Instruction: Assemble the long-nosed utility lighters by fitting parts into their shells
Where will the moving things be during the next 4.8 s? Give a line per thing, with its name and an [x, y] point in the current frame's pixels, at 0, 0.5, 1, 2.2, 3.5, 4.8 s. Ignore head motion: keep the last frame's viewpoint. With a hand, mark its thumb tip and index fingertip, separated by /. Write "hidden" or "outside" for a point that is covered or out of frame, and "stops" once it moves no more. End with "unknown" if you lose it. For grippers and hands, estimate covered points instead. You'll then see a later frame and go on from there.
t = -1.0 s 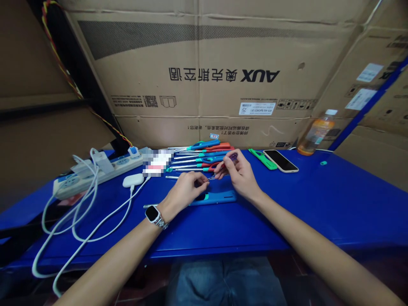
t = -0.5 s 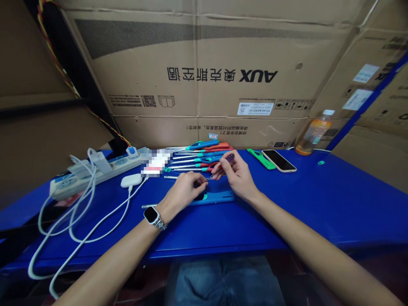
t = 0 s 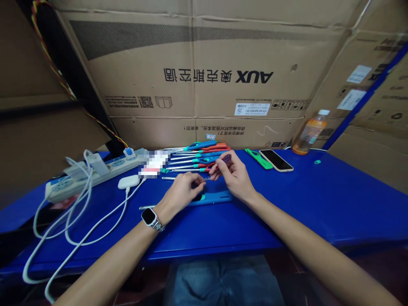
small screwdriver: [219, 167] [234, 161] [236, 163] [223, 163] [225, 165] hidden
left hand: [205, 184]/[205, 186] [221, 196]/[217, 186] [213, 196]/[212, 190] [215, 177]/[215, 175] [234, 158]/[229, 158] [229, 157]/[232, 160]
right hand: [218, 161]/[220, 163] [231, 154]/[234, 160] [229, 160]/[231, 165] [215, 164]/[221, 170] [218, 166]/[227, 168] [221, 166]/[218, 167]

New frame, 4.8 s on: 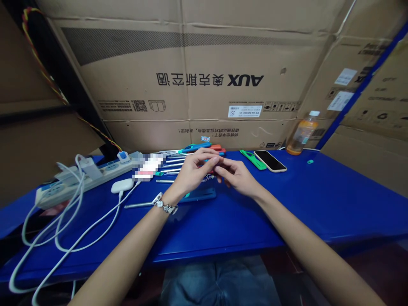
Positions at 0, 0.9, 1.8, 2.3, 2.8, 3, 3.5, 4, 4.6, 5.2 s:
blue long-nosed lighter: [191, 196] [191, 196] [191, 196] [198, 192] [197, 193] [198, 193] [197, 193] [197, 193] [194, 194] [197, 154]
small screwdriver: hidden hidden hidden [217, 165] [217, 169] [221, 168] [218, 168] [225, 166] [232, 197] [225, 192]
left hand: [220, 158]/[224, 162] [223, 159]/[219, 162] [216, 160]/[219, 161] [212, 198]/[213, 189] [214, 198]/[213, 190] [214, 198]/[213, 190] [215, 198]/[213, 190] [215, 198]/[212, 190] [198, 198]/[202, 190] [200, 153]/[195, 142]
right hand: [213, 168]/[210, 169] [208, 170]/[219, 170] [213, 169]/[210, 167] [209, 171]/[222, 169] [217, 163]/[210, 161] [214, 163]/[219, 163] [215, 162]/[212, 159] [215, 161]/[226, 160] [217, 183]/[221, 184] [208, 157]/[205, 152]

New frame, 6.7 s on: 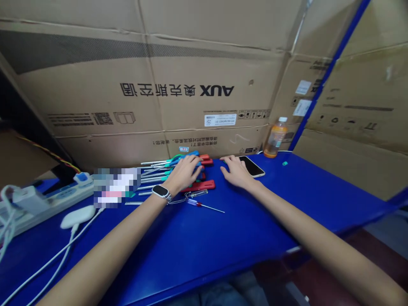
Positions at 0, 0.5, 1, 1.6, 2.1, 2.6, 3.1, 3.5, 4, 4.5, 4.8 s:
green lighter shell half: [230, 169] [237, 164] [225, 179] [165, 218] [164, 209] [161, 192] [180, 224] stops
green lighter shell half: [231, 172] [239, 165] [228, 182] [155, 228] [154, 230] [156, 229] [177, 184] [175, 190] [179, 195] [173, 201] [173, 203]
left hand: [203, 167]/[204, 162] [223, 169]/[225, 163] [212, 185]/[214, 170] [176, 224]/[174, 211] [172, 212]/[176, 199] [153, 194]/[156, 193] [170, 220]/[169, 222] [168, 204]/[171, 202] [164, 198]/[169, 196] [163, 192]/[164, 194] [162, 192]/[163, 195]
right hand: [222, 168]/[220, 161] [232, 172]/[233, 164] [223, 188]/[219, 174] [184, 218]/[177, 212] [180, 199]/[175, 201] [181, 229]/[181, 217] [189, 184]/[189, 178] [195, 188]/[192, 186] [196, 193]/[195, 192] [182, 203]/[183, 199] [183, 210]/[180, 199]

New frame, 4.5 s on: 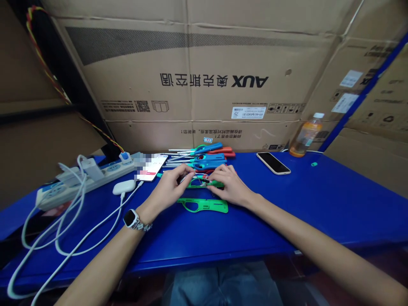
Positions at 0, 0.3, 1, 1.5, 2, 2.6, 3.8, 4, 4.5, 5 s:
metal nozzle tube with wired lighter internals: [194, 177] [193, 177] [196, 177] [198, 178] [197, 194] [199, 196] [202, 201] stops
left hand: [194, 174]/[194, 177] [194, 173]/[194, 177] [196, 180]/[197, 175] [197, 182]/[197, 184] [198, 192]/[192, 200] [198, 198]/[197, 195] [198, 207]/[202, 212] [197, 207]/[203, 211] [198, 206]/[198, 212] [201, 212]/[198, 214]
right hand: [208, 187]/[208, 184] [209, 193]/[206, 183] [215, 178]/[212, 178] [220, 175]/[217, 176] [210, 193]/[207, 188] [204, 207]/[206, 206] [209, 211]/[209, 212] stops

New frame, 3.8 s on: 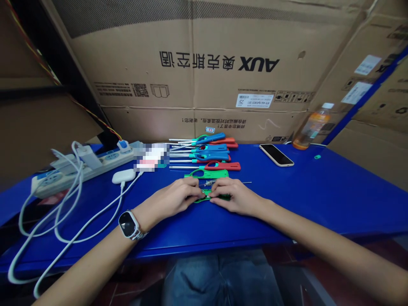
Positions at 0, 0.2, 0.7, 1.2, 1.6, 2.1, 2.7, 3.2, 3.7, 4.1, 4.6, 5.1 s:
left hand: [200, 197]/[204, 202] [200, 197]/[206, 201] [200, 196]/[200, 202] [203, 202]/[200, 204] [204, 203]/[201, 202] [205, 202]/[200, 202] [207, 195]/[204, 194] [211, 189]/[206, 194] [207, 200]/[207, 188] [206, 200]/[209, 194] [211, 193]/[210, 191] [213, 192]/[210, 194]
right hand: [212, 201]/[211, 202] [211, 201]/[212, 203] [210, 200]/[213, 202] [210, 199]/[214, 202] [210, 185]/[211, 182] [214, 189]/[213, 189] [215, 193]/[215, 191] [215, 192]/[215, 188] [218, 193]/[214, 188] [218, 194]/[213, 191] [217, 194]/[215, 192] [219, 192]/[214, 189]

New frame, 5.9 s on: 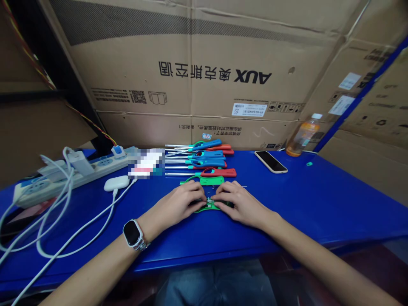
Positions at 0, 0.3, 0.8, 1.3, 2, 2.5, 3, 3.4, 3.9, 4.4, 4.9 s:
green lighter shell half: [208, 206] [208, 205] [209, 205] [209, 206] [209, 206] [209, 205] [207, 202] [204, 203] [200, 203] stops
metal nozzle tube with wired lighter internals: [207, 201] [206, 201] [207, 200] [208, 202] [208, 203] [206, 201] [203, 199] [197, 199] [188, 200] stops
left hand: [207, 203]/[207, 206] [206, 203]/[207, 204] [207, 202]/[206, 202] [208, 204]/[209, 205] [206, 203]/[208, 206] [206, 207]/[207, 203] [206, 209]/[203, 201] [189, 204]/[194, 197] [177, 204]/[181, 201] [181, 203]/[182, 201] [181, 202]/[181, 205]
right hand: [215, 205]/[210, 202] [215, 205]/[211, 202] [216, 203]/[212, 199] [215, 206]/[211, 203] [215, 206]/[211, 203] [215, 205]/[213, 204] [214, 202]/[210, 198] [215, 202]/[215, 202] [205, 200]/[204, 196] [189, 208]/[187, 201] [188, 208]/[186, 203]

